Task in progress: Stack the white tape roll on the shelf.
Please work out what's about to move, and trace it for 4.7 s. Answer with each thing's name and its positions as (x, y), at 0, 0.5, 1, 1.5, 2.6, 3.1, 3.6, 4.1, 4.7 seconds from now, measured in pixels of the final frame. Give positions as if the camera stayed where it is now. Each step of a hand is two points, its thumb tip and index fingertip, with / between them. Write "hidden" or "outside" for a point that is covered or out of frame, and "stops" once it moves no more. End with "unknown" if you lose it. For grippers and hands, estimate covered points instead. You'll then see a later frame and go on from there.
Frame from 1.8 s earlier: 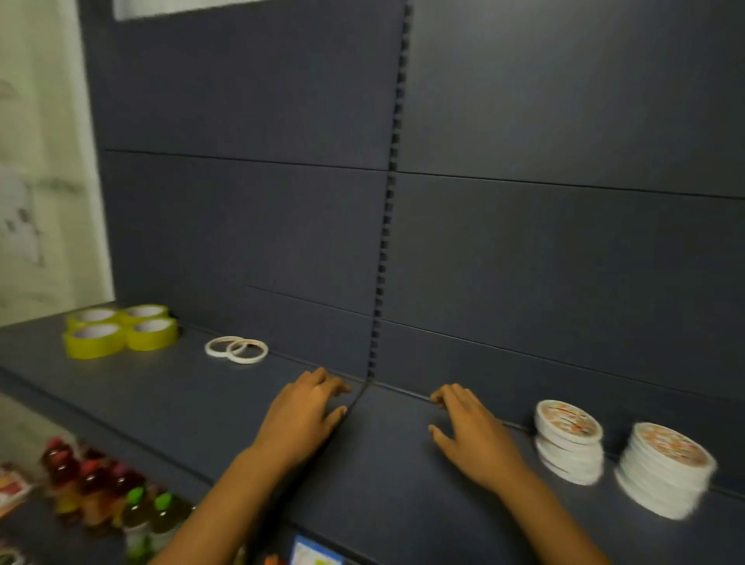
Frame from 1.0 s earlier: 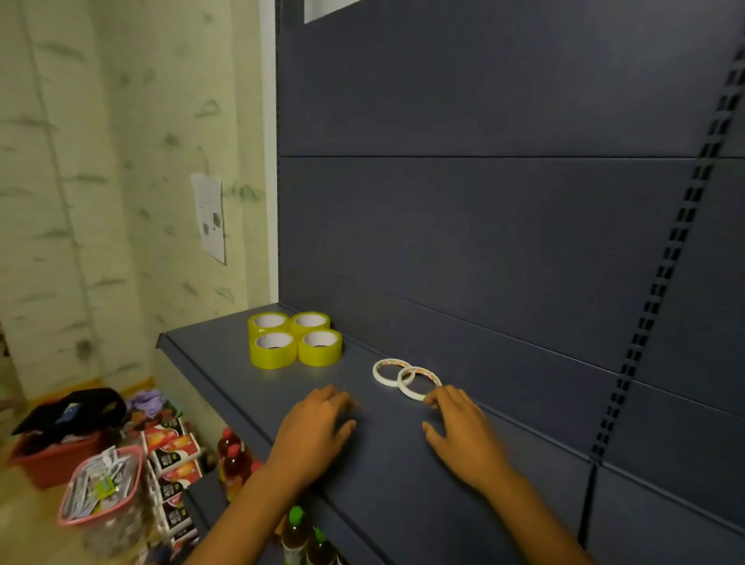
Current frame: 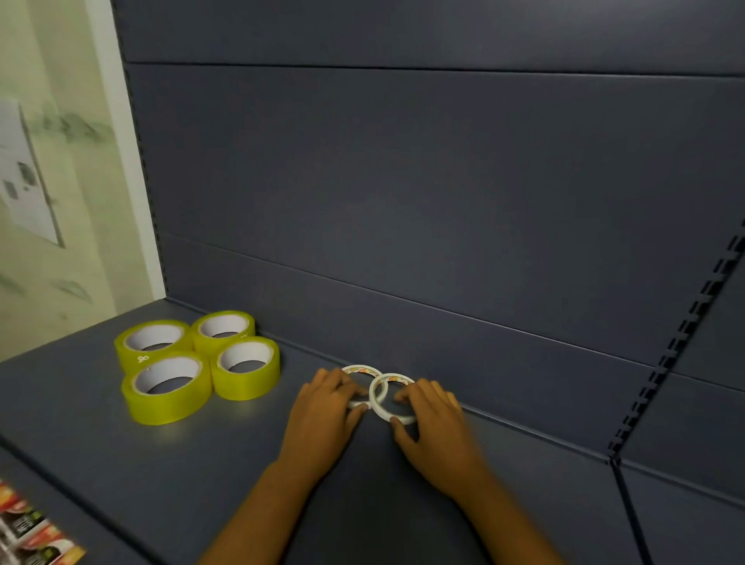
thin white tape roll: (362, 384) (356, 385) (368, 372) (540, 394) outside outside outside outside outside
thin white tape roll: (395, 397) (396, 391) (426, 373) (716, 475) hidden outside outside outside outside
left hand: (363, 407)/(361, 395) (359, 400)/(358, 401) (368, 393)/(369, 387) (562, 440)/(573, 433) outside outside outside outside outside
right hand: (393, 422)/(395, 405) (397, 410)/(400, 409) (429, 403)/(430, 401) (732, 533)/(735, 530) unknown

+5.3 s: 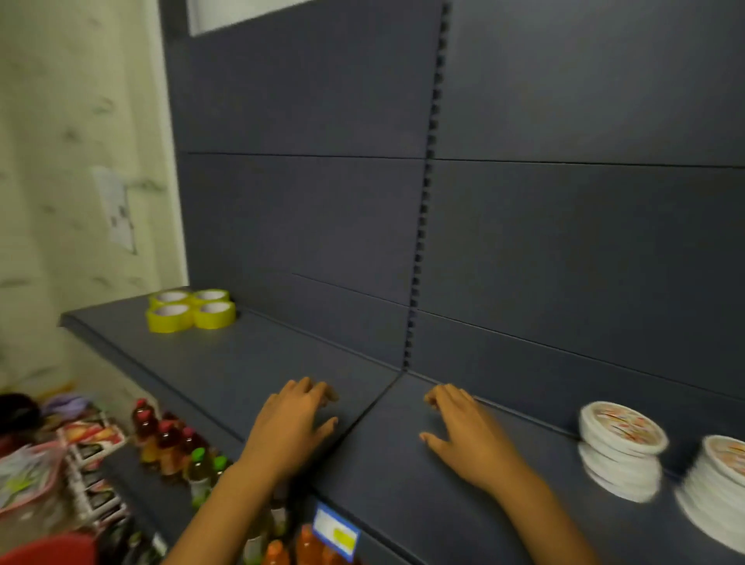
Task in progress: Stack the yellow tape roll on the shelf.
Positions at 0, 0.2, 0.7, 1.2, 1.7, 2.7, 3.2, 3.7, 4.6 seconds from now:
yellow tape roll: (170, 318) (170, 318) (170, 318) (170, 318) (164, 316) (155, 285) (242, 303) (337, 357) (413, 381)
yellow tape roll: (214, 315) (214, 315) (214, 315) (214, 315) (208, 314) (216, 306) (301, 325) (409, 391) (464, 390)
left hand: (339, 415)/(337, 393) (237, 410)/(236, 389) (167, 367)/(167, 351) (151, 320)/(152, 307) (160, 320)/(164, 308) (149, 292)/(151, 287) (231, 313)/(241, 309) (324, 374)/(336, 369) (410, 402)/(414, 391)
right hand: (418, 428)/(425, 400) (320, 412)/(329, 383) (233, 358)/(241, 338) (206, 320)/(213, 304) (186, 311)/(192, 297) (199, 311)/(204, 301) (287, 333)/(294, 321) (398, 412)/(403, 390) (457, 417)/(460, 403)

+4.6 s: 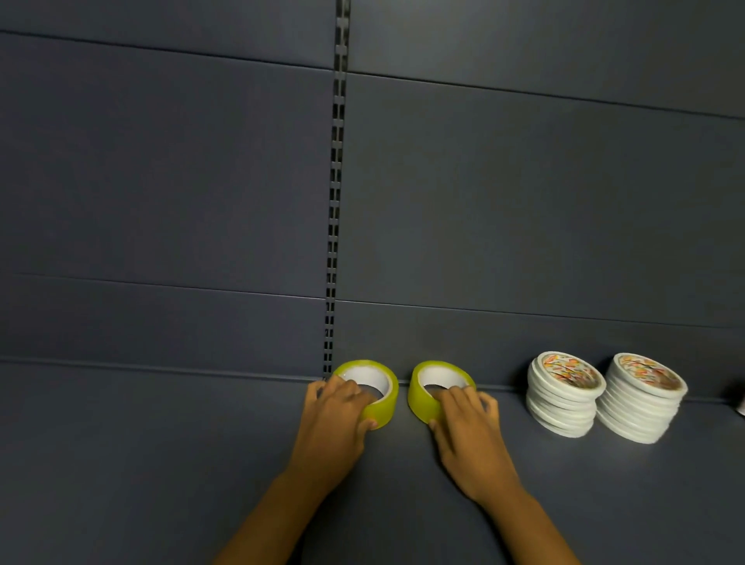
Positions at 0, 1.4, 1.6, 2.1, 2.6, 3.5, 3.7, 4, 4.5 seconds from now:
yellow tape roll: outside outside outside outside outside outside outside outside (84, 353)
left hand: (374, 426)/(371, 408) outside outside outside outside outside outside outside outside
right hand: (433, 423)/(432, 405) (161, 456)/(176, 404) outside outside outside outside outside outside (51, 398)/(35, 370)

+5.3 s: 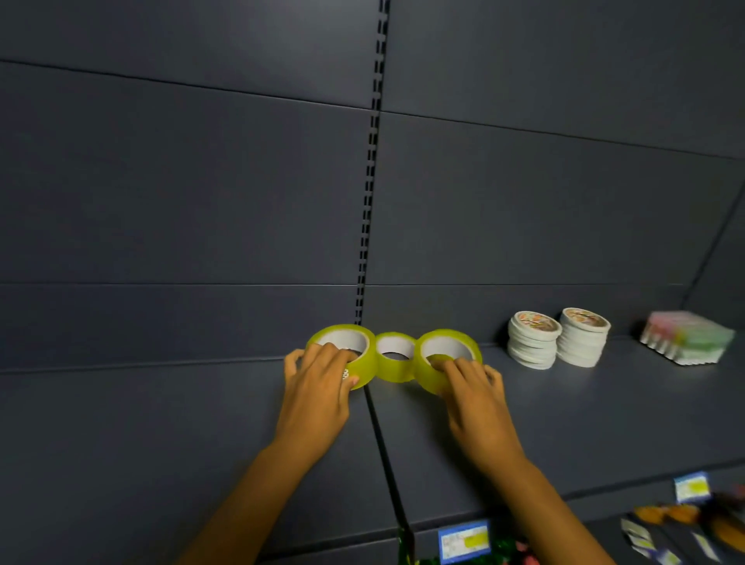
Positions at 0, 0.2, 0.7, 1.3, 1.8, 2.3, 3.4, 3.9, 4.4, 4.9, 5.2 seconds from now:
yellow tape roll: (342, 356) (368, 341) (391, 336) stops
yellow tape roll: (448, 361) (461, 346) (468, 326) (463, 328) (457, 333) stops
left hand: (349, 374)/(353, 365) (378, 352)/(379, 347) (404, 350)/(405, 337) (420, 345)/(413, 331) (375, 333)/(369, 326) (374, 324)/(367, 323) (378, 328)/(376, 325) (377, 330)/(367, 331) (438, 380)/(428, 368) (472, 366)/(448, 348) (463, 323)/(432, 329)
right hand: (455, 405)/(434, 367) (470, 384)/(453, 346) (475, 343)/(466, 325) (471, 341)/(461, 327) (464, 347)/(454, 332) (429, 360)/(434, 333) (420, 332)/(408, 323) (419, 341)/(424, 332) (493, 390)/(487, 367) (518, 380)/(513, 352) (488, 328)/(475, 328)

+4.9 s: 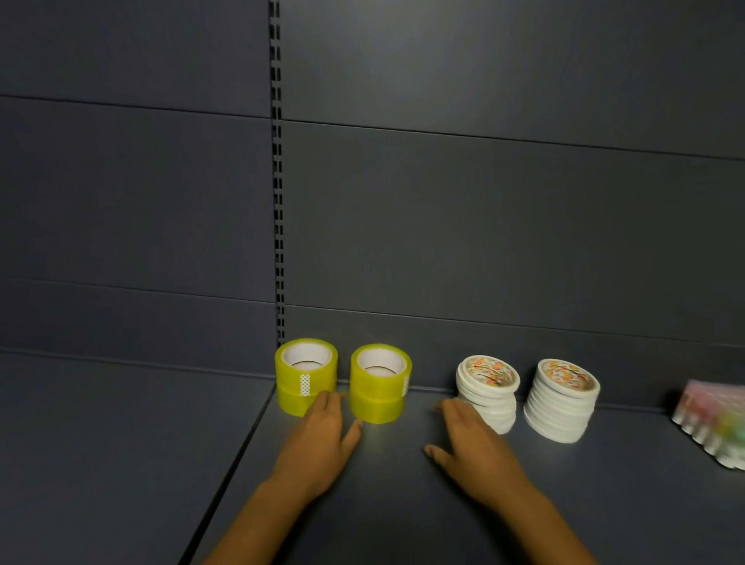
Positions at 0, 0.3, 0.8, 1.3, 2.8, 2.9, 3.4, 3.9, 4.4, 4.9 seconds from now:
left hand: (360, 413)/(347, 387) (368, 359)/(354, 361) (359, 365)/(361, 359) (359, 358)/(359, 358) (499, 476)/(476, 447) (488, 451)/(471, 431) (452, 363)/(469, 363) (459, 367)/(483, 372) (470, 354)/(470, 354) (455, 364)/(481, 365)
right hand: (422, 441)/(432, 404) (404, 369)/(407, 367) (408, 371)/(398, 365) (408, 370)/(395, 367) (593, 512)/(588, 465) (573, 491)/(571, 448) (527, 378)/(516, 371) (514, 367)/(491, 367) (515, 361)/(508, 349) (520, 359)/(494, 361)

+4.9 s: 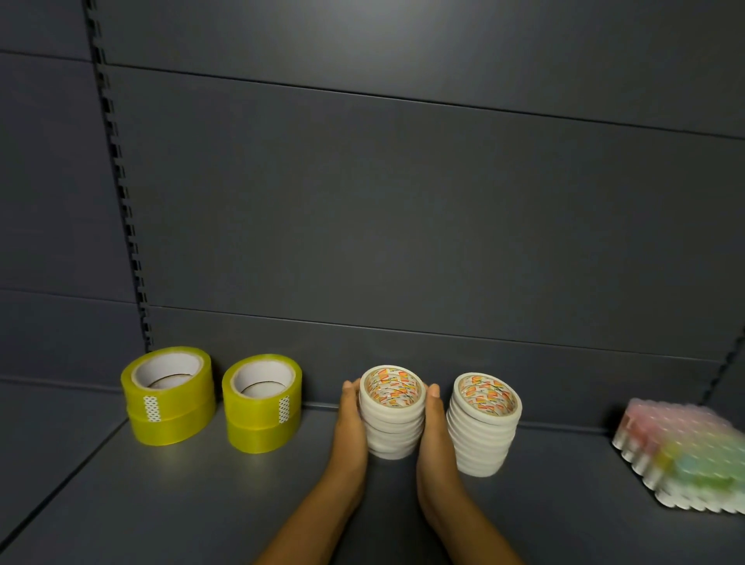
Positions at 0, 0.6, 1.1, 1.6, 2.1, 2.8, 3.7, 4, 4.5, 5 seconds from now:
left hand: (354, 382)/(388, 382) (354, 385)/(397, 391) (359, 384)/(398, 392) (345, 387)/(369, 386) (406, 483)/(399, 467) (513, 532)/(485, 489) (452, 385)/(454, 390) (452, 392)/(465, 395) (449, 389)/(466, 386) (446, 393)/(463, 392)
right hand: (425, 379)/(404, 378) (428, 387)/(402, 385) (422, 388)/(399, 388) (422, 387)/(401, 389) (470, 533)/(467, 492) (611, 563)/(600, 500) (503, 398)/(467, 399) (506, 396)/(472, 401) (501, 398)/(478, 394) (501, 402)/(484, 389)

